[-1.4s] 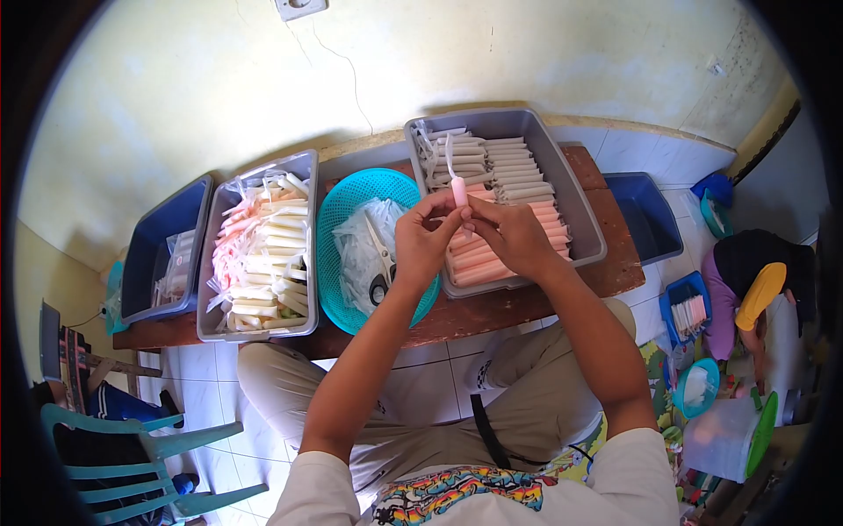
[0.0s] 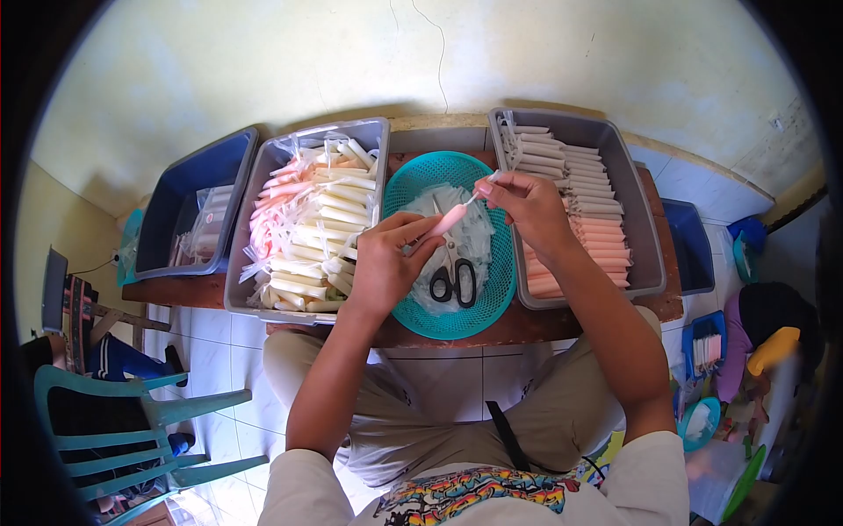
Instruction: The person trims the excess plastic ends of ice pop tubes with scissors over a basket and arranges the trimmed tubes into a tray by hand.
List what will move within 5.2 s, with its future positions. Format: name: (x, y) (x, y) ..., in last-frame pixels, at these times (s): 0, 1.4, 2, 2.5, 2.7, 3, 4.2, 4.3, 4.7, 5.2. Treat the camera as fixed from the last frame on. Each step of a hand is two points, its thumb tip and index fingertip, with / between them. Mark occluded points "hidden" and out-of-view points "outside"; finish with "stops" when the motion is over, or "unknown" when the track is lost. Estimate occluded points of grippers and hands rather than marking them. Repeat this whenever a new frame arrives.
pink ice pop tube: (444, 224) (420, 222) (415, 221) (409, 223) (406, 220) (401, 215) (404, 217) stops
left hand: (440, 243)/(439, 215) (412, 236)/(412, 216) (411, 234)/(409, 213) (406, 235)/(403, 216) (401, 235)/(399, 214) (398, 227)/(392, 208) (401, 229)/(398, 208) (401, 229)/(398, 208) (399, 234)/(402, 212) (397, 235)/(402, 215)
right hand: (479, 186)/(477, 191) (480, 201)/(482, 184) (443, 271)/(459, 254) (444, 277)/(457, 244) (446, 279)/(458, 243) (456, 277)/(460, 236) (437, 293)/(455, 222) (437, 294)/(455, 223) (439, 295)/(456, 226) (436, 295)/(454, 230)

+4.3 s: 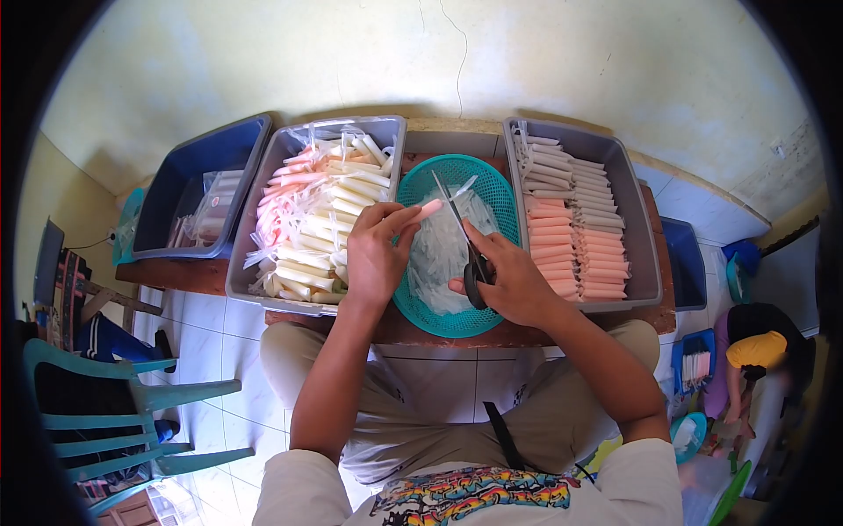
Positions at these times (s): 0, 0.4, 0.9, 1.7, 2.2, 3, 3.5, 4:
pink ice pop tube: (420, 214) (420, 216) (419, 219) (421, 214) (424, 211) (433, 216) (447, 221) (470, 236)
black-handled scissors: (468, 241) (467, 243) (464, 250) (463, 239) (455, 243) (452, 254) stops
left hand: (415, 226)/(415, 205) (413, 230)/(418, 209) (410, 231)/(418, 213) (413, 226)/(413, 209) (414, 222)/(414, 208) (423, 228)/(427, 209) (450, 229)/(440, 202) (480, 244)/(471, 232)
right hand: (449, 291)/(468, 224) (450, 293)/(468, 227) (446, 293)/(465, 232) (438, 274)/(470, 222) (445, 277)/(456, 228) (449, 282)/(458, 232) (470, 263)/(475, 218) (488, 259)/(493, 244)

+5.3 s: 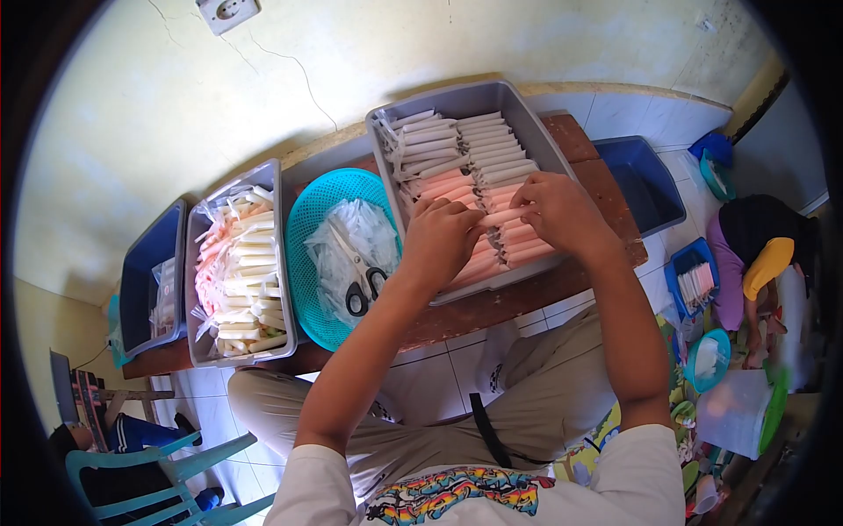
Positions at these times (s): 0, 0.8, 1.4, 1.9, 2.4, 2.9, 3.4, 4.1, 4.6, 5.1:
pink ice pop tube: (502, 217) (529, 236) (526, 239) (524, 238) (523, 238) (523, 238) (522, 239) (522, 240) hidden hidden
left hand: (482, 228)/(479, 217) (500, 252)/(505, 241) (501, 258)/(504, 247) (499, 256)/(507, 247) (501, 255)/(509, 245) (495, 253)/(507, 241) (492, 254)/(506, 243) (484, 221)/(492, 213) (455, 246)/(465, 234) (456, 277)/(463, 264)
right hand: (527, 213)/(521, 206) (550, 219)/(544, 223) (549, 220)/(547, 222) (550, 223)/(546, 224) (547, 224)/(540, 225) (550, 225)/(537, 221) (541, 230)/(533, 219) (518, 216)/(520, 204) (493, 225)/(494, 213) (492, 266)/(486, 252)

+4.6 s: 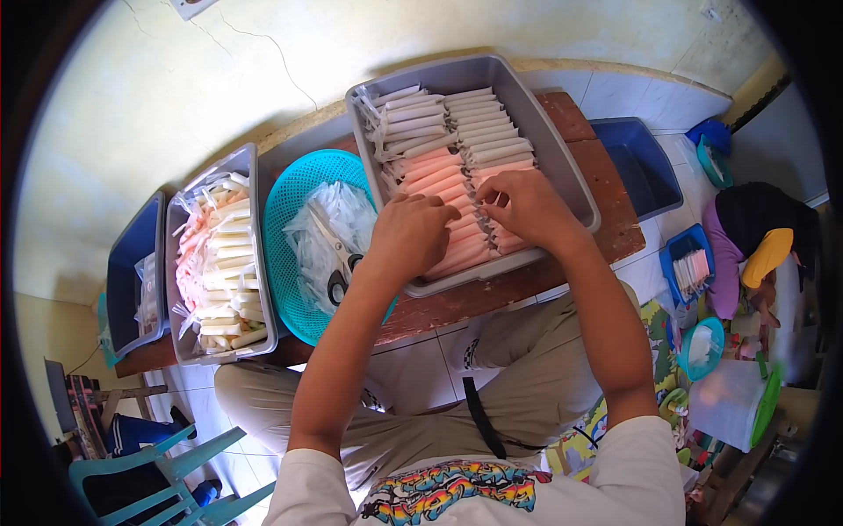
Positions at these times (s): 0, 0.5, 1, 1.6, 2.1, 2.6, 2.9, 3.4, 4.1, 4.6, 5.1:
pink ice pop tube: hidden (458, 251) (458, 248) (458, 205) (377, 216) (279, 223) (276, 228) (302, 239) (320, 236) (312, 239) (281, 236)
left hand: (442, 231)/(452, 218) (443, 264)/(451, 250) (438, 261)/(446, 243) (442, 219)/(444, 196) (369, 217)/(364, 183) (278, 233)/(247, 185) (283, 242)/(263, 209) (312, 252)/(299, 230) (327, 252)/(315, 229) (316, 251)/(304, 229) (286, 245)/(276, 226)
right hand: (482, 208)/(484, 195) (482, 252)/(476, 237) (481, 246)/(478, 235) (485, 203)/(489, 189) (397, 238)/(401, 220) (292, 257)/(291, 230) (289, 265)/(291, 245) (296, 229)/(300, 213) (326, 202)/(332, 204) (336, 183)/(343, 187) (321, 190)/(327, 176)

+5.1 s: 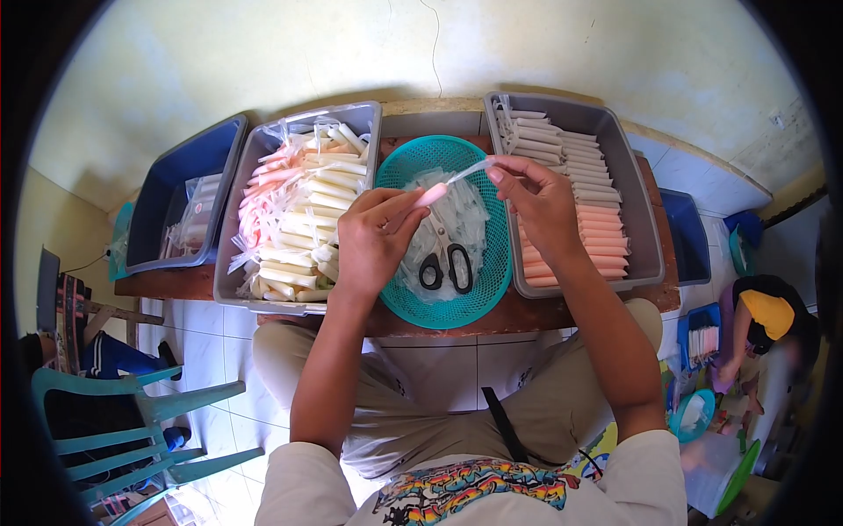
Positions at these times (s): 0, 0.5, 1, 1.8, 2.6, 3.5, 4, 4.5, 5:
pink ice pop tube: (424, 201) (407, 195) (416, 202) (373, 186) (397, 199) (397, 195) (397, 192) (405, 196) (410, 198)
black-handled scissors: (443, 241) (443, 241) (444, 239) (460, 233) (455, 238) (453, 243) (455, 231) (435, 225) (438, 231)
left hand: (423, 212)/(421, 189) (404, 206)/(402, 183) (413, 214)/(412, 192) (370, 198)/(369, 174) (385, 208)/(396, 188) unknown
right hand: (489, 175)/(487, 164) (436, 272)/(445, 231) (442, 263)/(452, 230) (447, 290)/(463, 216) (442, 290)/(448, 215) (441, 282)/(450, 222) (437, 265)/(449, 215) (418, 256)/(438, 206) (439, 262)/(443, 219)

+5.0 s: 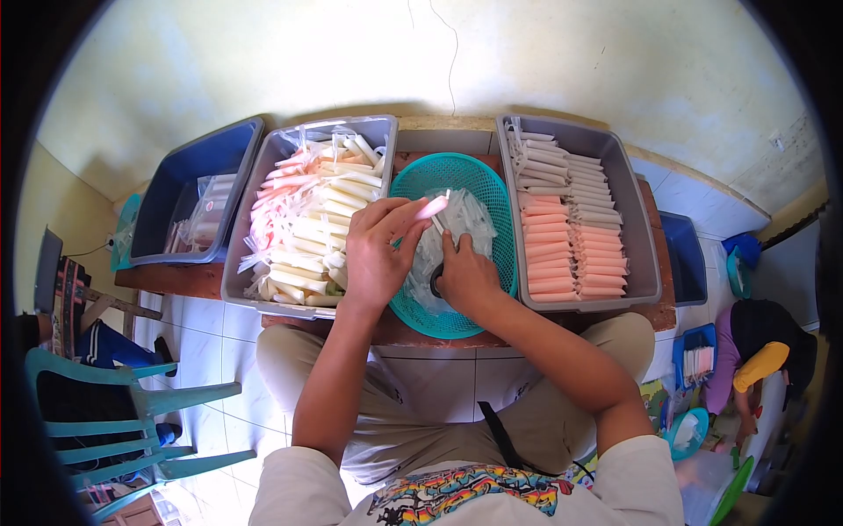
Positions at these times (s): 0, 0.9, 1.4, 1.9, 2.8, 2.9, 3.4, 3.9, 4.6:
pink ice pop tube: (425, 212) (447, 222) (480, 238) (556, 246) (603, 279) (603, 280) (600, 284) stops
left hand: (426, 224)/(423, 200) (446, 235)/(427, 175) (474, 245)/(469, 211) (537, 247)/(537, 228) (584, 275)/(589, 270) (583, 279)/(588, 274) (577, 289)/(586, 280) stops
right hand: (446, 275)/(452, 233) (470, 259)/(469, 221) (491, 254)/(492, 243) (574, 256)/(570, 243) (620, 281)/(618, 270) (619, 284)/(616, 274) (620, 282)/(614, 281) (617, 277)/(613, 274) (614, 288)/(616, 274)

